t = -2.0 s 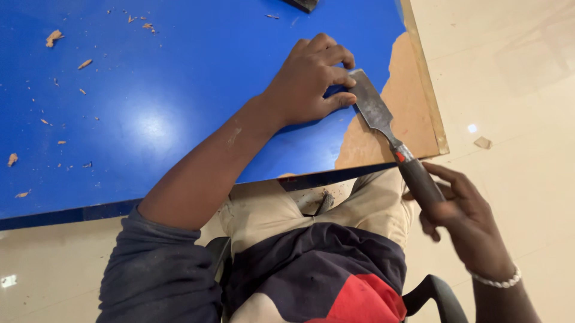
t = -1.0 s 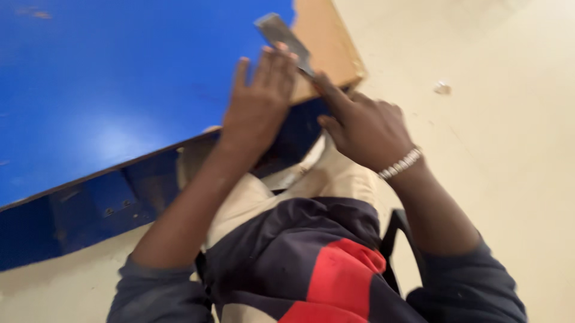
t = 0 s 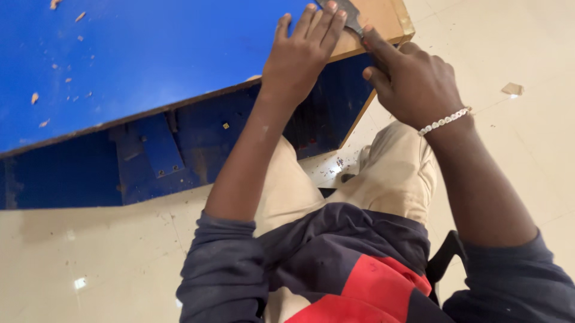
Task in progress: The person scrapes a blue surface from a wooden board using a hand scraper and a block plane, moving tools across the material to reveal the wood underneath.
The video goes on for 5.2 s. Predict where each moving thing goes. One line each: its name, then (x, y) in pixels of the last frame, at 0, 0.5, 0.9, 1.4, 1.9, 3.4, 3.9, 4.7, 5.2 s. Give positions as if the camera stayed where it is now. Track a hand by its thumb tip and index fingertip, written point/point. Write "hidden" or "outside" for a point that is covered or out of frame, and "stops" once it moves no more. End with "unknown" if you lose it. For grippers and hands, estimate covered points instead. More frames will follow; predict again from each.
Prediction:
wide chisel scraper with dark handle: (361, 35) (364, 41) (383, 52) (371, 44) (377, 50) (381, 58) (374, 35) (375, 49) (388, 52)
left hand: (321, 46)/(339, 9) (320, 43)/(339, 6) (326, 57)/(352, 16) (322, 51)/(338, 15) (335, 59)/(345, 24) (356, 100)/(369, 36) (369, 96)/(369, 19) (382, 86)/(367, 20) (383, 97)/(373, 24)
right hand: (370, 74)/(369, 33) (376, 79)/(373, 46) (396, 90)/(392, 58) (392, 95)/(379, 48) (400, 98)/(389, 58) (399, 108)/(383, 62) (398, 96)/(384, 50) (395, 95)/(377, 51) (414, 104)/(395, 58)

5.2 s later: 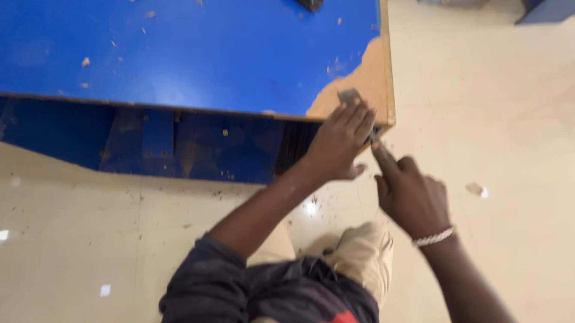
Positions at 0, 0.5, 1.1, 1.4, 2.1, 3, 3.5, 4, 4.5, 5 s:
wide chisel scraper with dark handle: (372, 136) (369, 133) (369, 120) (375, 128) (378, 125) (353, 60) (352, 70) (348, 74) stops
left hand: (360, 167)/(367, 113) (364, 161)/(367, 104) (369, 151)/(371, 93) (371, 158)/(374, 99) (374, 163)/(376, 96) (374, 119)/(366, 69) (376, 141)/(369, 77) (373, 152)/(374, 99) (366, 137)/(365, 91) (391, 120)/(355, 72)
right hand: (379, 181)/(375, 144) (376, 173)/(373, 138) (373, 156)/(370, 118) (383, 170)/(379, 134) (385, 167)/(380, 128) (369, 112)/(374, 82) (398, 242)/(392, 241) (378, 186)/(371, 193) (395, 173)/(383, 177) (491, 110)/(469, 106)

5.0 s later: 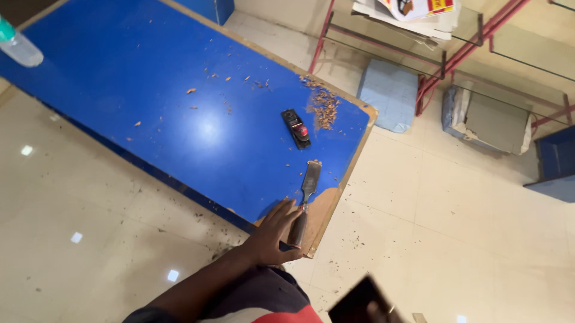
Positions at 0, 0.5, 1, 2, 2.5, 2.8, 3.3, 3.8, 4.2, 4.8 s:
wide chisel scraper with dark handle: (305, 200) (305, 200) (305, 200) (313, 211) (309, 210) (311, 212) (330, 228) (333, 237) (334, 242) (329, 229)
black smartphone: (358, 303) (191, 145) (107, 29) hidden hidden hidden hidden hidden hidden hidden
left hand: (302, 255)/(298, 208) (185, 149)/(188, 158) (122, 45)/(111, 46) (300, 245)/(310, 204) (293, 246)/(307, 200) (292, 248)/(308, 203) (338, 236)/(323, 207) (329, 230)/(322, 208) (328, 231)/(321, 211) (324, 217)/(316, 198)
right hand: (373, 282)/(368, 269) (292, 234)/(294, 224) (294, 248)/(315, 246) (302, 244)/(318, 224) (301, 238)/(314, 219) (305, 240)/(316, 218) (334, 258)/(337, 234) (341, 271)/(342, 244) (345, 275)/(344, 253) (340, 257)/(338, 237)

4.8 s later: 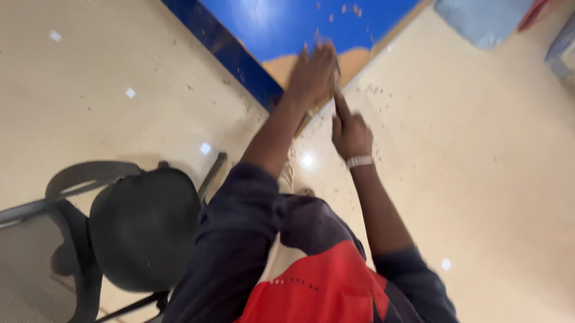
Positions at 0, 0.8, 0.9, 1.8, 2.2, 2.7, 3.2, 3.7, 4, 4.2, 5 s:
wide chisel scraper with dark handle: (336, 85) (345, 92) (345, 97) (346, 82) (349, 94) (351, 89) (347, 64) (354, 86) (355, 95) (342, 58) (349, 87)
left hand: (334, 70)/(334, 45) (343, 79)/(341, 54) (342, 88)/(340, 60) (346, 76)/(342, 46) (349, 83)/(343, 51) (354, 86)/(346, 54) (345, 97)/(345, 47) (354, 107)/(351, 57) (356, 113)/(352, 62) (347, 89)/(341, 33) (350, 109)/(343, 54)
right hand: (336, 114)/(340, 88) (344, 125)/(348, 98) (342, 127)/(347, 101) (342, 115)/(347, 85) (348, 119)/(353, 99) (356, 122)/(359, 96) (357, 99)/(360, 74) (363, 114)/(364, 87) (364, 120)/(365, 94) (354, 93)/(355, 68) (360, 116)/(359, 91)

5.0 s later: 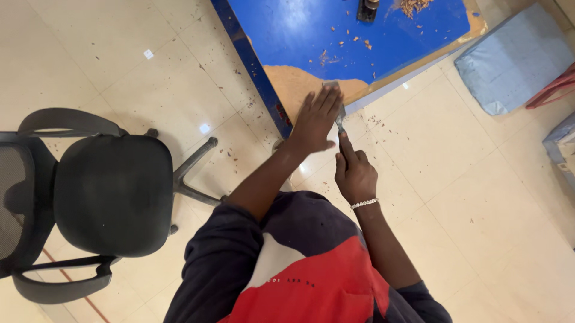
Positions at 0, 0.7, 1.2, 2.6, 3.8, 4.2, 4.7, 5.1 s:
wide chisel scraper with dark handle: (340, 126) (338, 130) (340, 128) (326, 127) (338, 128) (331, 126) (312, 120) (306, 130)
left hand: (334, 146)/(339, 95) (339, 150)/(342, 99) (342, 169)/(356, 132) (322, 150)/(334, 104) outside (332, 148)/(332, 156) (310, 144)/(314, 152) (306, 152)/(308, 164)
right hand: (339, 156)/(344, 133) (336, 156)/(342, 132) (338, 155)/(341, 142) (316, 156)/(328, 132) (335, 159)/(342, 133) (327, 173)/(338, 140) (310, 128)/(316, 99) (301, 131)/(307, 98)

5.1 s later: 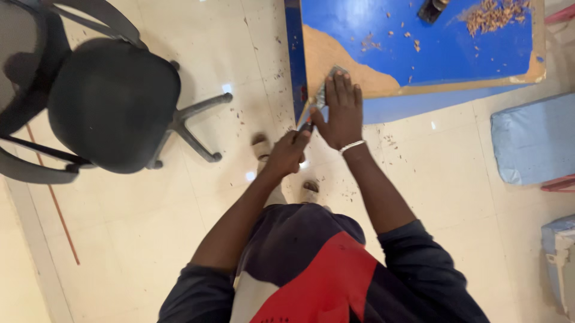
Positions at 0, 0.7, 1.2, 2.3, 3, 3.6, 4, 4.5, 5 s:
wide chisel scraper with dark handle: (317, 108) (334, 104) (326, 111) (336, 115) (334, 122) (332, 89) (342, 96) (366, 110) (370, 132)
left hand: (308, 129)/(306, 144) (330, 121)/(320, 136) (322, 131)/(313, 146) (334, 135)/(325, 140) (337, 134)/(333, 113) (332, 114)/(331, 129) (338, 119)/(336, 139) (346, 117)/(371, 79) (356, 126)/(390, 101)
right hand: (313, 107)/(332, 77) (334, 94)/(357, 66) (323, 107)/(345, 78) (330, 108)/(352, 74) (329, 122)/(343, 84) (325, 89)/(345, 51) (337, 119)/(350, 100) (347, 140)/(371, 122) (346, 147)/(372, 135)

